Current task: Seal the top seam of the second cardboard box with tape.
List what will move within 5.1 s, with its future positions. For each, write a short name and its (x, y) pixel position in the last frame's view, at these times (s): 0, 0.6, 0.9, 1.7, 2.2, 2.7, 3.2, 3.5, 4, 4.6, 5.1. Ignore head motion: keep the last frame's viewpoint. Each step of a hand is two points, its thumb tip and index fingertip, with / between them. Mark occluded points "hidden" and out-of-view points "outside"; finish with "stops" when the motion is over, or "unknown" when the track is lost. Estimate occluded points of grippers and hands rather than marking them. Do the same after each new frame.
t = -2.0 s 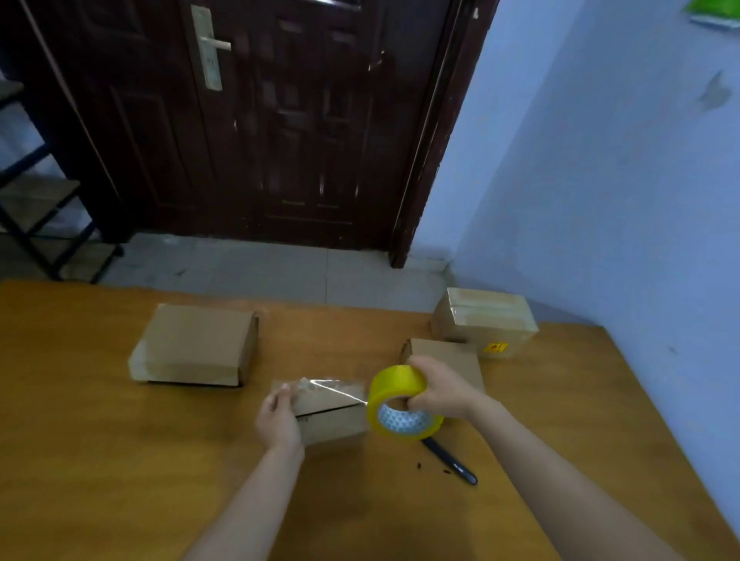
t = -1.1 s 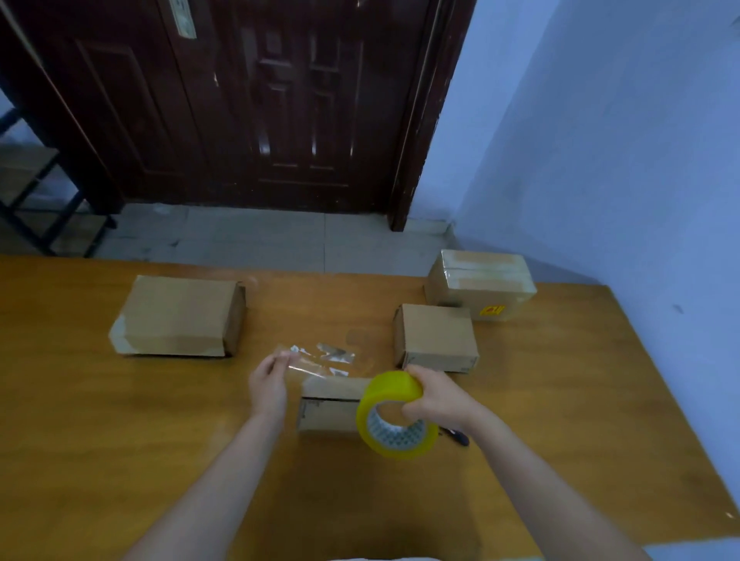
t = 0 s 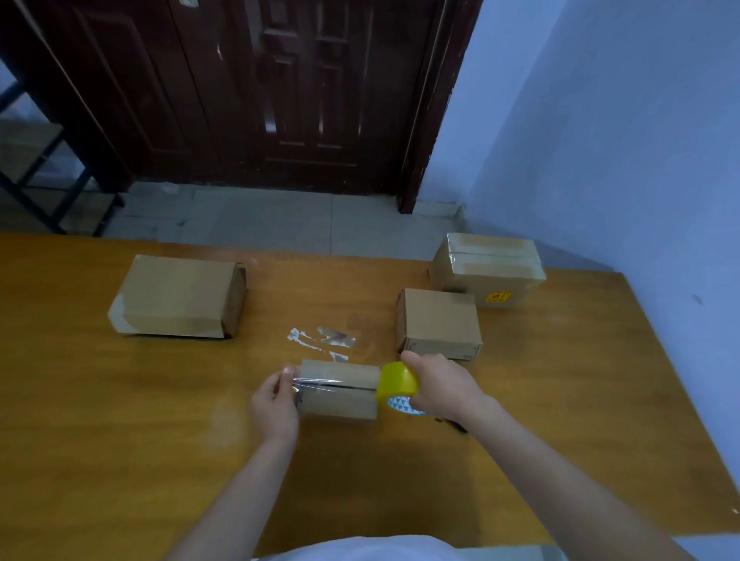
yellow tape roll: (401, 387) (410, 392) (404, 390) (399, 396) (399, 396) (371, 411) (382, 436) (389, 437) (411, 446) stops
small cardboard box with handwriting: (338, 389) (338, 389) (338, 389) (338, 389) (338, 389) (313, 396) (302, 398) (311, 395) (327, 401) (323, 404) (323, 409)
black utility knife: (453, 425) (453, 425) (453, 425) (453, 425) (453, 425) (453, 425) (453, 425) (453, 425) (453, 425) (408, 405) (390, 403)
left hand: (286, 368)/(297, 368) (283, 363)/(293, 364) (282, 368)/(291, 369) (288, 375)/(295, 377) (298, 379)/(298, 384) (343, 367)/(339, 360) (345, 386)/(342, 392) (344, 390)/(328, 390) (395, 425)/(329, 385) stops
right hand: (418, 392)/(402, 359) (427, 393)/(408, 362) (420, 394)/(402, 361) (414, 403)/(400, 375) (411, 404)/(399, 374) (372, 428)/(377, 396) (369, 448)/(375, 410) (372, 447)/(380, 410) (401, 403)/(410, 421) (401, 408)/(391, 398) (382, 400)/(381, 396)

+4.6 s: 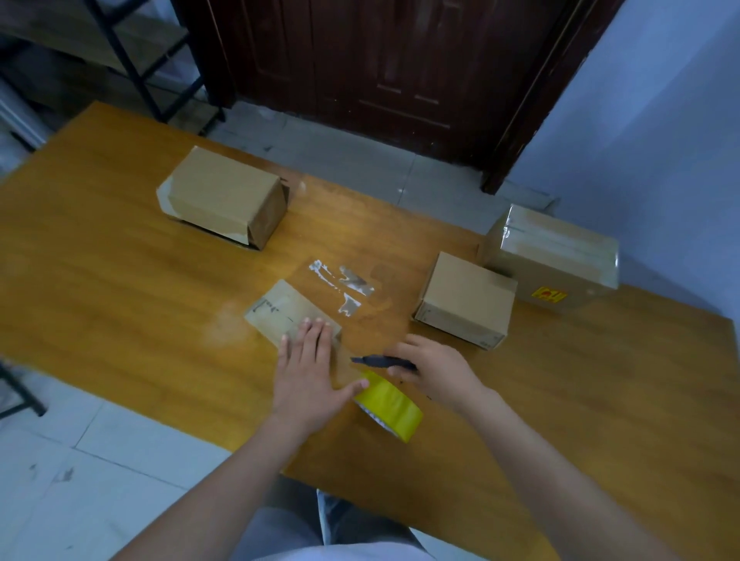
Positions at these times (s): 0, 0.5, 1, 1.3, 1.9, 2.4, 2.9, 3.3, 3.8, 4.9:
yellow tape roll: (387, 405) (387, 405) (387, 405) (387, 405) (387, 405) (387, 414) (394, 422) (390, 422) (382, 413) (336, 328)
small cardboard box with handwriting: (291, 320) (291, 321) (290, 320) (290, 319) (291, 320) (292, 322) (292, 320) (294, 318) (290, 321) (297, 339)
black utility knife: (391, 362) (375, 353) (379, 338) (364, 353) (383, 345) (392, 341) stops
left hand: (369, 375)/(323, 319) (367, 376)/(323, 316) (368, 375)/(324, 318) (367, 375)/(322, 319) (366, 375)/(322, 316) (343, 364)/(326, 317) (325, 336)/(314, 336) (334, 353)/(319, 330) (300, 372)/(347, 316) (343, 240)/(321, 251)
right hand: (388, 365)/(382, 353) (370, 350)/(373, 347) (377, 332)/(386, 343) (362, 348)/(372, 357) (381, 344)/(384, 332) (343, 377)/(341, 383) (365, 379)/(360, 383) (370, 372)/(363, 377) (378, 361)/(370, 364) (323, 278)/(372, 251)

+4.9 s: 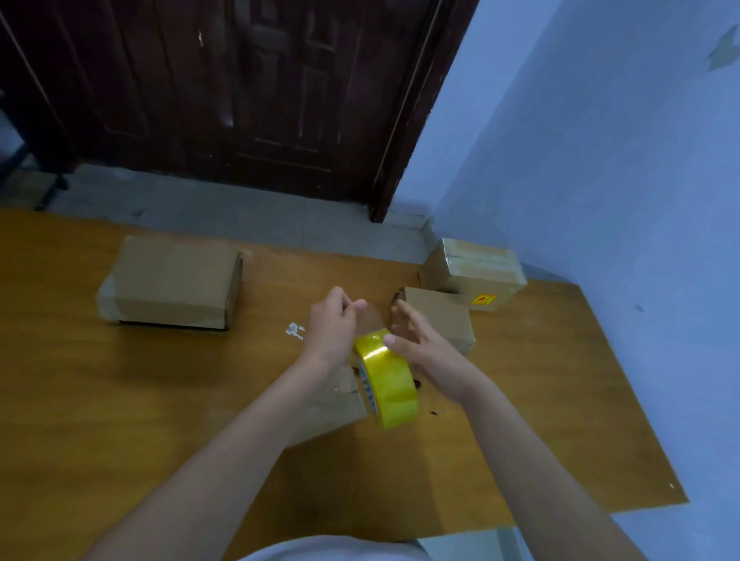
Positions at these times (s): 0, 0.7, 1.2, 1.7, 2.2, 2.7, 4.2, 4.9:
yellow tape roll: (385, 379) (411, 440) (397, 456) (393, 458) (388, 457) (382, 454) (357, 441) (358, 448)
small cardboard box with handwriting: (323, 407) (323, 407) (323, 407) (323, 407) (323, 407) (323, 407) (302, 373) (303, 371)
left hand: (359, 301)/(351, 316) (353, 323)/(345, 336) (353, 345)/(345, 354) (351, 344)/(343, 353) (348, 344)/(341, 353) (345, 359)/(336, 367) (353, 392)/(335, 364) (362, 399)/(336, 351)
right hand: (374, 340)/(386, 304) (395, 401)/(401, 427) (381, 426)/(385, 448) (377, 427)/(379, 443) (374, 427)/(376, 443) (375, 428)/(371, 442) (348, 401)/(342, 419) (389, 378)/(391, 375)

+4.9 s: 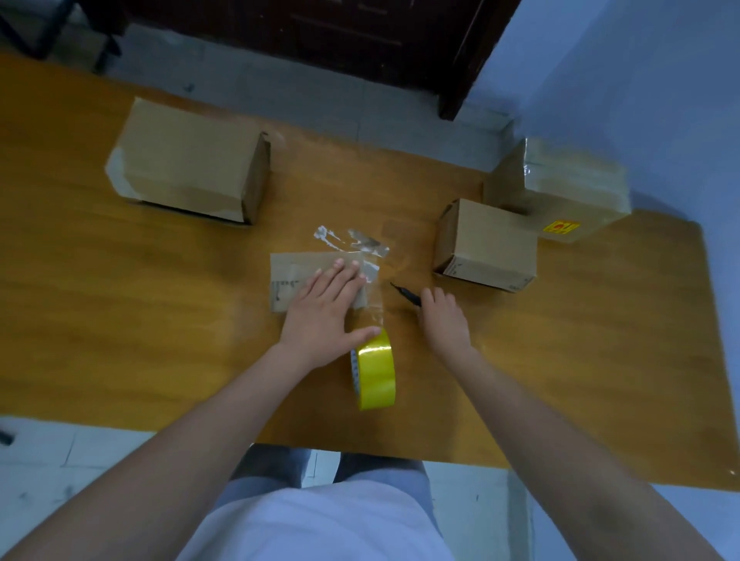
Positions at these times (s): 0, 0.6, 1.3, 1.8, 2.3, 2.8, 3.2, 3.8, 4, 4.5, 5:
yellow tape roll: (372, 370) (372, 370) (372, 370) (369, 371) (370, 383) (368, 384) (407, 366) (407, 372) (406, 370) (410, 368) (414, 365)
small cardboard box with handwriting: (319, 282) (316, 282) (316, 283) (319, 285) (318, 287) (318, 281) (318, 285) (317, 286) (316, 285) (316, 286) (335, 287)
black utility knife: (416, 300) (402, 323) (409, 324) (419, 315) stops
left hand: (381, 324)/(362, 265) (381, 327)/(361, 269) (384, 328)/(359, 274) (364, 303)/(361, 276) (370, 302)/(352, 286) (365, 321)/(359, 287) (367, 262)/(356, 249) (366, 263)/(361, 264) (370, 264)/(367, 266) (384, 267)/(369, 268) (370, 266)/(368, 257)
right hand: (421, 303)/(425, 300) (413, 326)/(406, 316) (404, 324)/(403, 310) (367, 328)/(360, 321) (387, 339)/(371, 336) (375, 333)/(360, 338) (402, 318)/(391, 326) (383, 320)/(377, 336) (381, 320)/(375, 336) (385, 318)/(379, 334) (395, 315)/(389, 329)

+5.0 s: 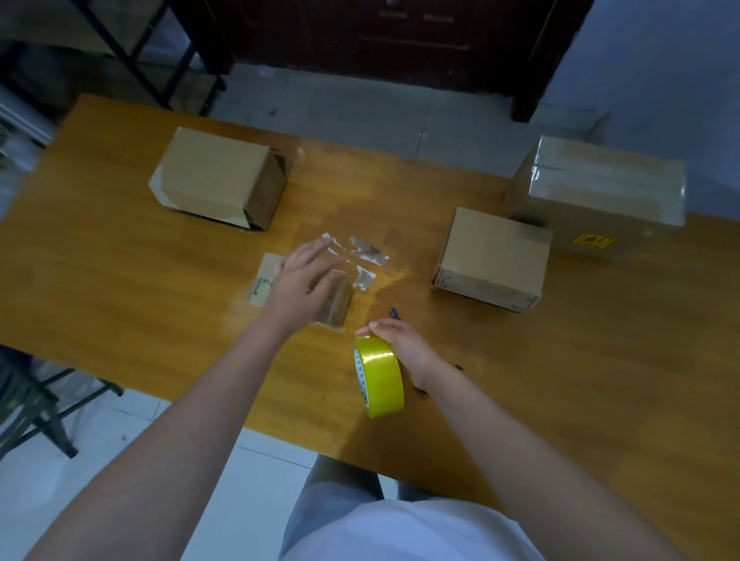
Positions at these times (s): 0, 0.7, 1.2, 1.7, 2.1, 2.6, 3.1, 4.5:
yellow tape roll: (378, 376) (383, 380) (384, 380) (381, 383) (383, 386) (382, 388) (371, 388) (298, 361)
small cardboard box with handwriting: (301, 290) (300, 291) (300, 290) (299, 289) (299, 291) (298, 286) (297, 273) (286, 303)
left hand: (334, 273)/(344, 263) (331, 337)/(328, 324) (340, 315)/(348, 306) (345, 323)/(347, 296) (330, 336)/(332, 333) (325, 340)/(321, 334) (294, 341)/(325, 314) (350, 319)/(358, 267)
right hand: (368, 323)/(356, 337) (373, 325)/(360, 339) (375, 329)/(363, 339) (376, 331)/(363, 341) (380, 332)/(365, 343) (380, 335)/(367, 345) (374, 333)/(359, 341) (324, 285)/(305, 294)

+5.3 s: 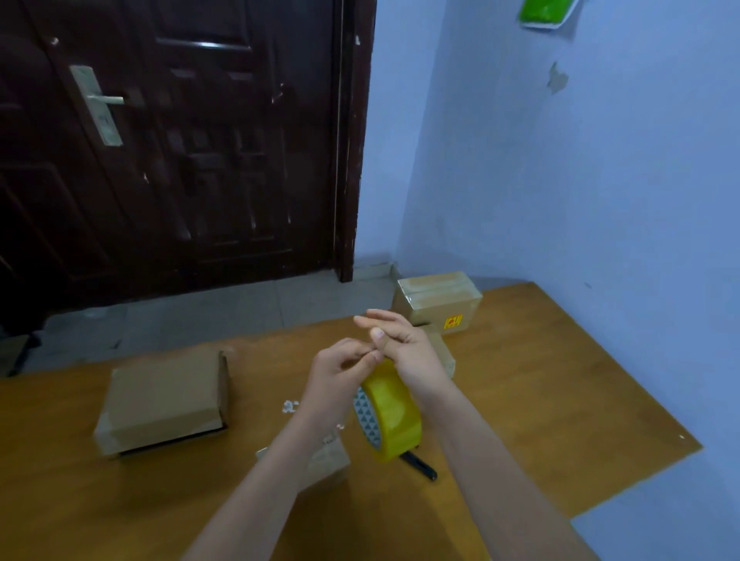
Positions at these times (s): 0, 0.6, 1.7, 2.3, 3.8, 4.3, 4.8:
yellow tape roll: (387, 412) (357, 414) (370, 445) (374, 505) (368, 506) (366, 504) (365, 500)
left hand: (382, 356)/(386, 361) (330, 383)/(338, 383) (326, 375)/(326, 376) (333, 399)/(335, 397) (328, 416)/(321, 424) (330, 420)/(313, 428) (308, 403)/(309, 405)
right hand: (370, 329)/(356, 315) (356, 411)/(348, 409) (359, 418)/(364, 445) (369, 483)/(366, 487) (358, 479)/(368, 475) (358, 473)/(366, 469) (353, 470)/(360, 470)

